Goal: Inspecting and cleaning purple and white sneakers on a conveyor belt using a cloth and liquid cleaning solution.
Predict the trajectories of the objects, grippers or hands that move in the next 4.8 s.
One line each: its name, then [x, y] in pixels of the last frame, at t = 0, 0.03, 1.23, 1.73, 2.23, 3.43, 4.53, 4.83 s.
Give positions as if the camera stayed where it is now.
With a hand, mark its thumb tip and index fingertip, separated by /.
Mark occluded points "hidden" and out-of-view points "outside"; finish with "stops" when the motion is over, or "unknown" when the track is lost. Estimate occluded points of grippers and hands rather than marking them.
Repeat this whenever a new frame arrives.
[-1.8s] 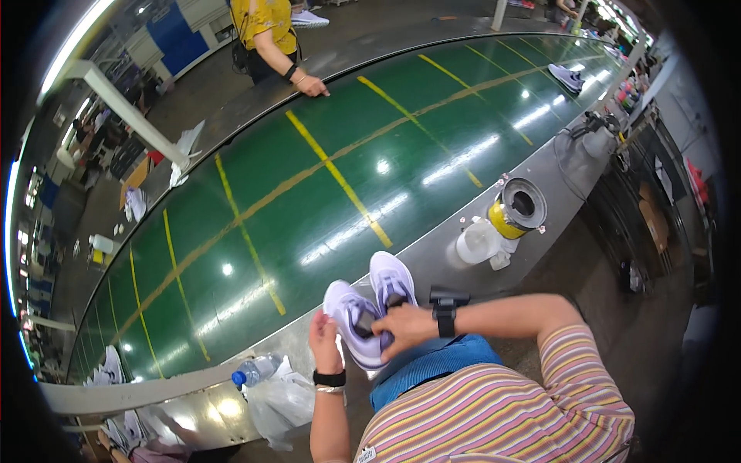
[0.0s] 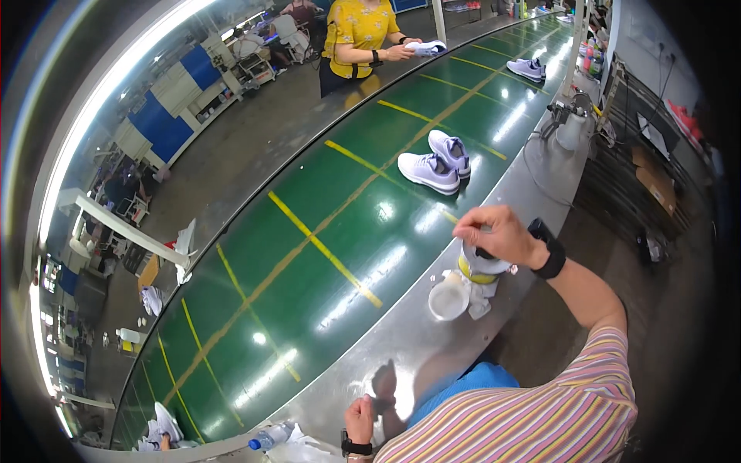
left hand: [367, 396]/[372, 413] [362, 400]/[367, 418] [463, 375]/[451, 374] [417, 402]/[413, 420] [412, 421]/[413, 439] [433, 418]/[433, 428] [207, 428]/[193, 422] [205, 425]/[197, 419]
right hand: [460, 236]/[461, 236] [454, 250]/[459, 253] [680, 266]/[665, 263] [603, 317]/[582, 317] [486, 396]/[478, 392] [452, 416]/[444, 408] [185, 455]/[165, 414] outside/[152, 438]

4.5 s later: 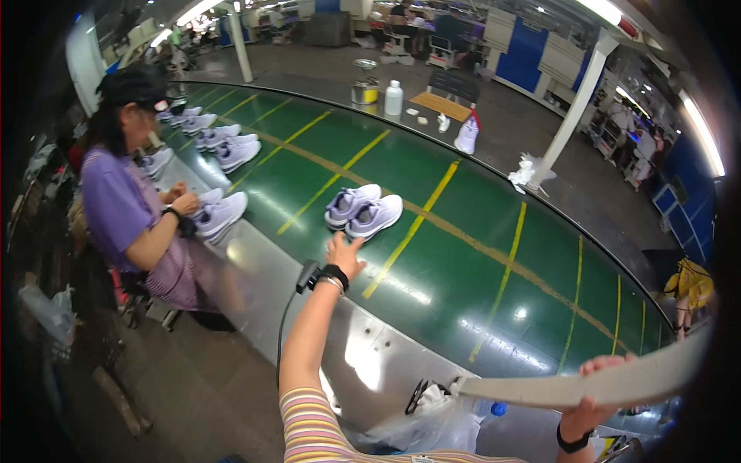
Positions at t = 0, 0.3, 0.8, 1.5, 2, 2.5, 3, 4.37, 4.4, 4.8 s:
purple and white sneaker: [351, 205] [344, 204] [360, 225] outside [542, 427] [530, 430] [532, 436] [524, 432] [524, 432] [536, 431]
purple and white sneaker: [375, 216] [363, 222] [382, 242] outside [555, 438] [541, 440] [549, 448] [549, 442] [550, 442] [564, 445]
left hand: [363, 264]/[360, 240] [341, 245]/[339, 228] [357, 253]/[345, 236] outside [513, 460]/[511, 452] [506, 448]/[500, 426] [505, 451]/[510, 442] [515, 434]/[510, 428] [515, 434]/[511, 428] [519, 439]/[523, 426]
right hand: [582, 399]/[625, 351] [546, 404]/[619, 355] [529, 376]/[589, 345] [552, 425]/[578, 395] [530, 459]/[541, 440] [519, 455]/[534, 441] [534, 461]/[534, 451] [534, 456]/[535, 446] [536, 456]/[537, 447] [551, 456]/[556, 441]

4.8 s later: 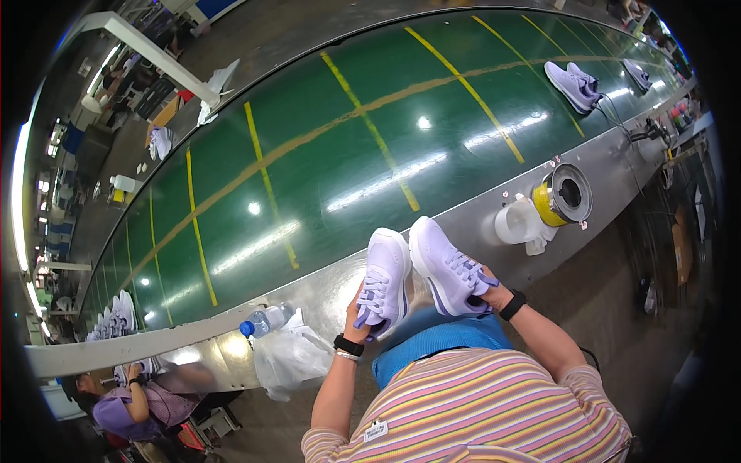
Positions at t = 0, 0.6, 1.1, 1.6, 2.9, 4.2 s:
purple and white sneaker: [384, 281] [377, 277] [377, 277] [378, 282] [364, 296] [364, 296]
purple and white sneaker: [447, 266] [441, 263] [436, 264] [427, 267] [421, 292] [434, 284]
small white cloth: [540, 242] [540, 242] [540, 242] [540, 242] [535, 268] [449, 260]
left hand: [377, 301]/[374, 282] [371, 306]/[353, 275] [371, 314]/[352, 278] [380, 318]/[354, 285] [431, 290]/[391, 268] [444, 289]/[402, 260]
right hand: [458, 282]/[452, 256] [458, 284]/[460, 245] [458, 288]/[459, 249] [442, 295]/[452, 252] [539, 264]/[536, 256] [455, 263]/[448, 259]

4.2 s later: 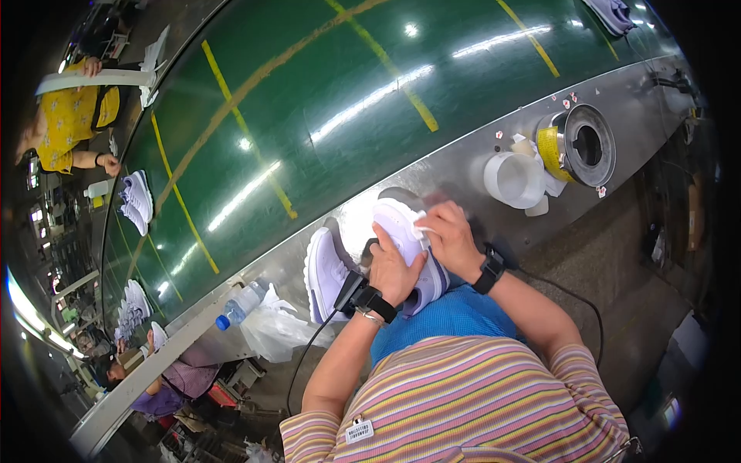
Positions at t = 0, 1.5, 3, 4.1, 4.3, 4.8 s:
small white cloth: [423, 226] [429, 227] [436, 232] [432, 222] stops

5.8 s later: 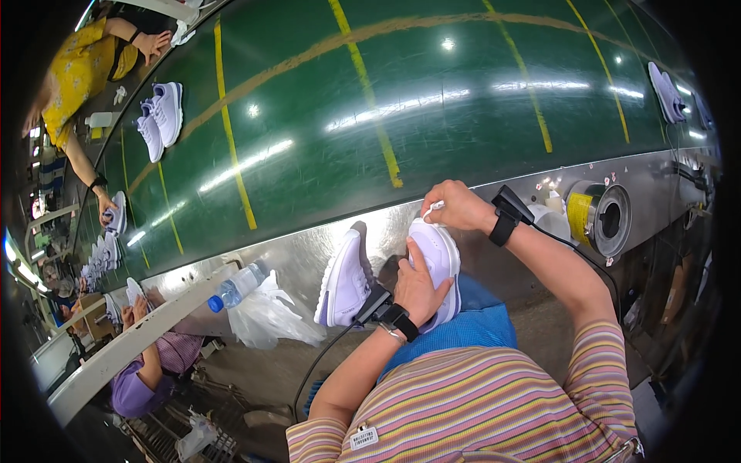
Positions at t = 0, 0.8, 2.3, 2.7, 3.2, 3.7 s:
purple and white sneaker: [435, 269] [439, 266] [418, 274] [430, 267] [435, 270] [439, 267]
small white cloth: [433, 208] [425, 206] [613, 223] [534, 244] [425, 205] [422, 201]
left hand: [447, 282]/[404, 240] [448, 283]/[406, 241] [428, 281]/[386, 240] [441, 273]/[396, 232] [445, 277]/[403, 236] [451, 277]/[407, 238]
right hand: [429, 220]/[426, 214] [423, 222]/[420, 216] [612, 222]/[614, 213] [538, 240]/[537, 226] [420, 216]/[421, 206] [421, 217]/[425, 209]

